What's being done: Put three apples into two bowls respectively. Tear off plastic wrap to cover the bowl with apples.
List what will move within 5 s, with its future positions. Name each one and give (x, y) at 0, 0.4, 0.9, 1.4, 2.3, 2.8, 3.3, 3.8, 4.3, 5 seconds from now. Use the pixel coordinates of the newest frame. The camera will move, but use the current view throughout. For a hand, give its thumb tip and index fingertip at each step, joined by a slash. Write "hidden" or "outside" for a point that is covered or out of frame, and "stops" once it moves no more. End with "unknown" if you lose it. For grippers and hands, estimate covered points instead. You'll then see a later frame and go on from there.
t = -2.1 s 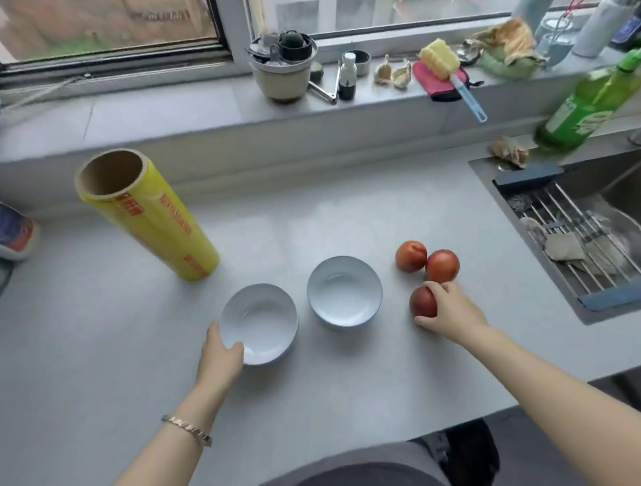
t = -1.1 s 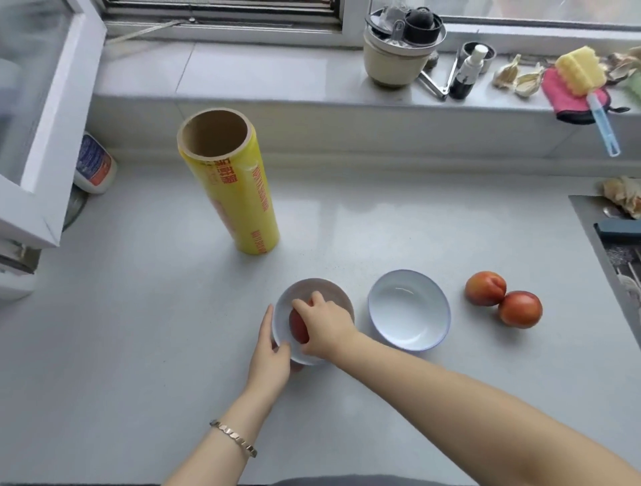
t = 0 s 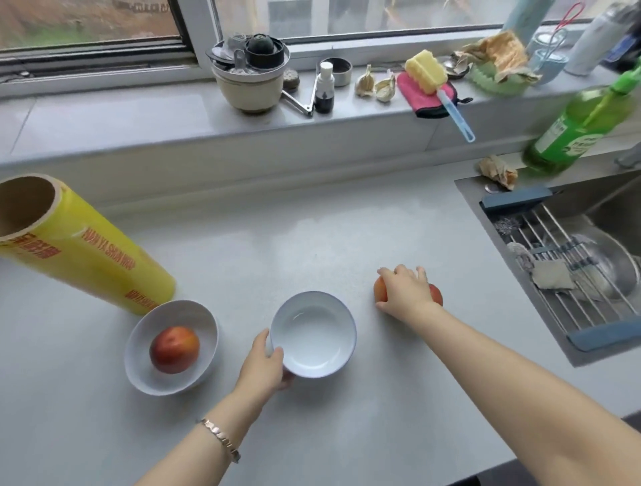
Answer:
white bowl with blue rim: (312, 335) (307, 338) (313, 335) (300, 346) (282, 360) (287, 358) (258, 433) stops
orange-red apple: (386, 290) (303, 327) (287, 350) (287, 350) (267, 372) (279, 368) (280, 382) stops
red apple: (433, 296) (433, 296) (433, 296) (359, 329) (286, 360) (304, 341) (305, 347) (305, 354) stops
yellow plastic wrap roll: (88, 251) (88, 251) (88, 251) (88, 251) (88, 251) (88, 251) (89, 248) (78, 329) (265, 424) (225, 463)
left hand: (278, 348)/(274, 325) (280, 347)/(284, 327) (280, 347)/(279, 324) (269, 365)/(274, 341) (277, 386)/(274, 354) (223, 353)/(207, 308) (112, 246)/(29, 229) (101, 299)/(5, 242) (254, 427)/(264, 373) (228, 485)/(232, 403)
right hand: (378, 299)/(381, 269) (308, 342)/(297, 301) (355, 332)/(349, 299) (352, 348)/(353, 304) (297, 364)/(273, 328) (332, 358)/(326, 339) (263, 340)/(253, 329) (113, 377)/(146, 290) (233, 407)/(263, 353) (287, 346)/(282, 357)

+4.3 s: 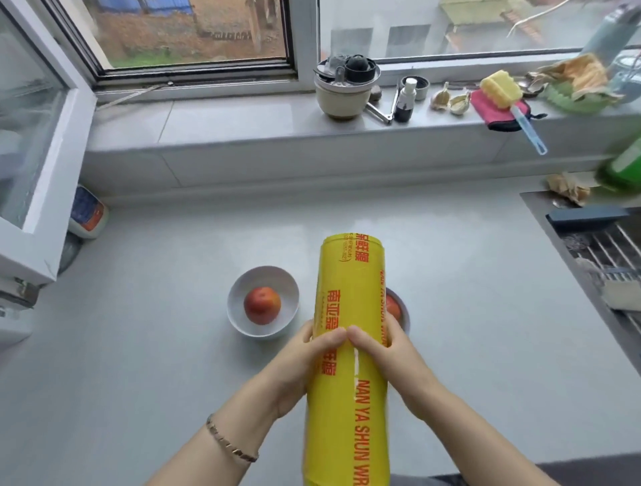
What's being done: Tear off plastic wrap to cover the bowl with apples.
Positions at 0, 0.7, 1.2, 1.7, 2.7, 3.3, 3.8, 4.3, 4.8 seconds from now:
yellow plastic wrap roll: (349, 361) (317, 383) (310, 387) (311, 377) (303, 345) (304, 324) (292, 317) (299, 313) (302, 312)
left hand: (361, 338)/(348, 322) (337, 379)/(323, 339) (334, 372)/(315, 338) (342, 354)/(313, 327) (323, 318)/(297, 306) (318, 296)/(296, 289) (306, 288)/(289, 286) (312, 284)/(293, 280) (338, 296)/(291, 271)
right hand: (338, 328)/(350, 304) (372, 300)/(372, 304) (365, 290)/(363, 300) (337, 331)/(350, 330) (329, 345)/(349, 349) (329, 341)/(339, 356) (334, 349)/(334, 377) (341, 334)/(338, 352) (354, 335)/(359, 354)

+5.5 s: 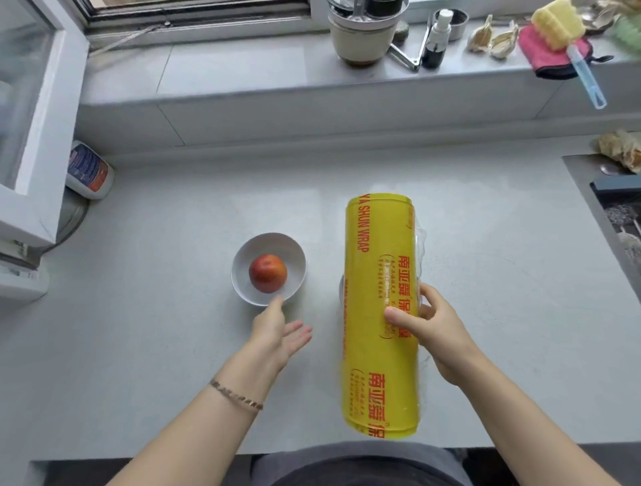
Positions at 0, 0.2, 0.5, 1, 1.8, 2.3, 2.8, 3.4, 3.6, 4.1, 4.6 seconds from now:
white bowl: (268, 270) (268, 263) (250, 228) (245, 225) stops
white bowl with blue rim: (342, 293) (342, 293) (342, 293) (342, 293) (342, 293) (342, 293) (342, 293) (396, 293) (394, 293) (369, 298) (369, 300)
large dark red apple: (267, 273) (267, 267) (249, 233) (244, 227) stops
yellow plastic wrap roll: (381, 315) (381, 313) (377, 302) (362, 302) (374, 302) (348, 275) (355, 275) (351, 275) (349, 276) (302, 309) (300, 311)
clear plastic wrap sheet: hidden hidden hidden hidden hidden (413, 275) (398, 295) (392, 296) (390, 297) (360, 299) (361, 298)
left hand: (284, 295)/(283, 304) (265, 295)/(272, 298) (249, 263)/(249, 264) (361, 279)/(359, 274) (390, 308)/(378, 278) (388, 271)/(318, 234) (389, 274)/(325, 226) (389, 273)/(356, 254) (388, 273)/(356, 259) (334, 302)/(271, 286) (308, 303)/(291, 302)
right hand: (374, 312)/(392, 278) (380, 310)/(392, 279) (375, 298)/(389, 269) (370, 286)/(375, 283) (419, 293)/(423, 311) (467, 265)/(465, 271) (438, 307)/(436, 298) (421, 285)/(409, 286) (417, 287)/(405, 295) (409, 295)/(403, 301) (409, 293)/(404, 301)

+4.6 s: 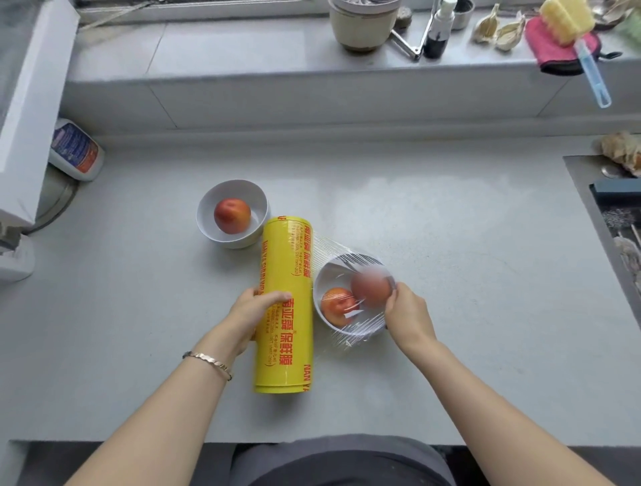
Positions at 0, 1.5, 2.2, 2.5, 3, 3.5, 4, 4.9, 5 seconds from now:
white bowl with blue rim: (355, 295) (364, 325) (356, 328) stops
orange-red apple: (339, 307) (352, 336) (335, 345) stops
red apple: (371, 286) (377, 315) (369, 320) stops
yellow plastic wrap roll: (285, 304) (243, 352) (242, 350) (242, 350) (242, 350) (242, 350) (242, 350) (255, 350) (252, 351)
clear plastic wrap sheet: (349, 293) (328, 333) (322, 332) (320, 333) (322, 334) (318, 331) (321, 334) (327, 347) (326, 348)
left hand: (294, 296)/(277, 294) (277, 326)/(219, 288) (295, 268)/(293, 278) (290, 270)/(280, 287) (285, 271)/(281, 285) (281, 268)/(274, 284) (285, 264)/(288, 272) (265, 301)/(238, 285) (266, 296)/(241, 285)
right hand: (396, 290)/(391, 297) (399, 297)/(398, 272) (295, 268)/(302, 279) (300, 270)/(304, 282) (300, 266)/(300, 277) (292, 265)/(294, 276) (302, 257)/(298, 272) (282, 304)/(292, 304) (279, 305)/(293, 305)

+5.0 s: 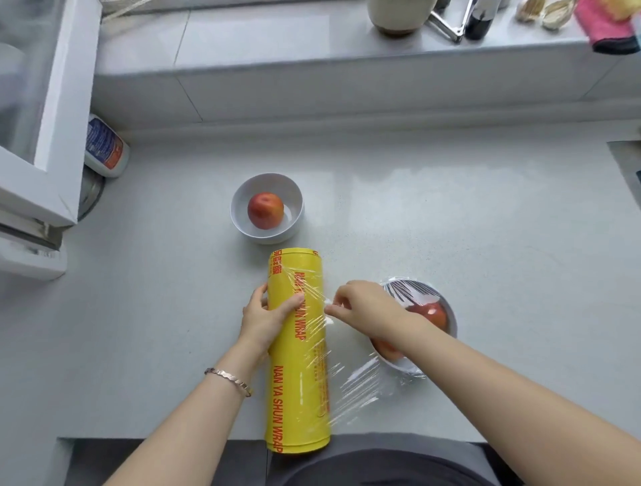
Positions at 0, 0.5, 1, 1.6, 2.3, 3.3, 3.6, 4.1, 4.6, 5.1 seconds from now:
yellow plastic wrap roll: (297, 349) (291, 347) (289, 348) (287, 347) (289, 346) (291, 335) stops
clear plastic wrap sheet: (373, 346) (365, 347) (364, 348) (372, 338) (378, 338) (383, 335) (385, 335) (385, 334) (390, 330) (393, 337)
left hand: (310, 293)/(279, 282) (319, 296)/(265, 271) (310, 295)/(265, 271) (307, 294)/(264, 271) (309, 293)/(263, 272) (317, 295)/(259, 265) (319, 323)/(266, 296) (319, 324)/(267, 298) (312, 323)/(265, 299) (312, 322)/(265, 298)
right hand: (323, 302)/(334, 302) (316, 299)/(317, 306) (325, 306)/(316, 310) (315, 314)/(322, 323) (309, 342)/(315, 346) (311, 348)/(316, 353) (325, 355)/(332, 362) (333, 355)/(331, 362) (348, 345)/(324, 334) (348, 369)/(326, 357)

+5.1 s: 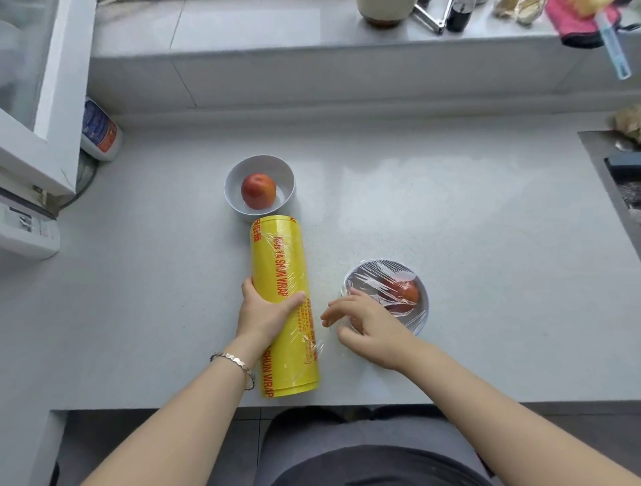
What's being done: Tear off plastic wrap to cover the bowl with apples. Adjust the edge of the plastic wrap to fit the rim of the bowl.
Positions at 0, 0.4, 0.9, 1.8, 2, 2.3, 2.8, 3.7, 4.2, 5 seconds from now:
white bowl with blue rim: (387, 299) (387, 299) (387, 299) (387, 299) (387, 299) (387, 299) (387, 304) (360, 311) (354, 315) (354, 315)
orange-red apple: (373, 315) (373, 315) (373, 315) (373, 315) (373, 315) (373, 315) (371, 317) (348, 294) stops
red apple: (402, 294) (402, 294) (402, 294) hidden hidden hidden (399, 292) (366, 328) (355, 332) (355, 332)
yellow plastic wrap roll: (283, 305) (282, 304) (281, 304) (262, 301) (221, 253) (174, 193) (163, 208) stops
clear plastic wrap sheet: (380, 299) (377, 306) (376, 306) (377, 307) (376, 319) (378, 311) (380, 306) (360, 305) (353, 301) (349, 306)
left hand: (304, 292)/(259, 273) (303, 294)/(258, 274) (303, 293)/(257, 273) (289, 291)/(231, 262) (261, 257)/(176, 232) (227, 216)/(143, 202) (222, 228)/(140, 225) (323, 276)/(317, 283) (322, 240)/(329, 253) (321, 268)/(317, 279)
right hand: (338, 326)/(317, 321) (301, 347)/(314, 347) (332, 353)/(328, 342) (363, 316)/(354, 321) (351, 277)/(339, 282) (376, 273)/(368, 277) (404, 269)/(396, 263) (395, 340)/(404, 321) (348, 262)/(350, 267) (340, 263)/(354, 268)

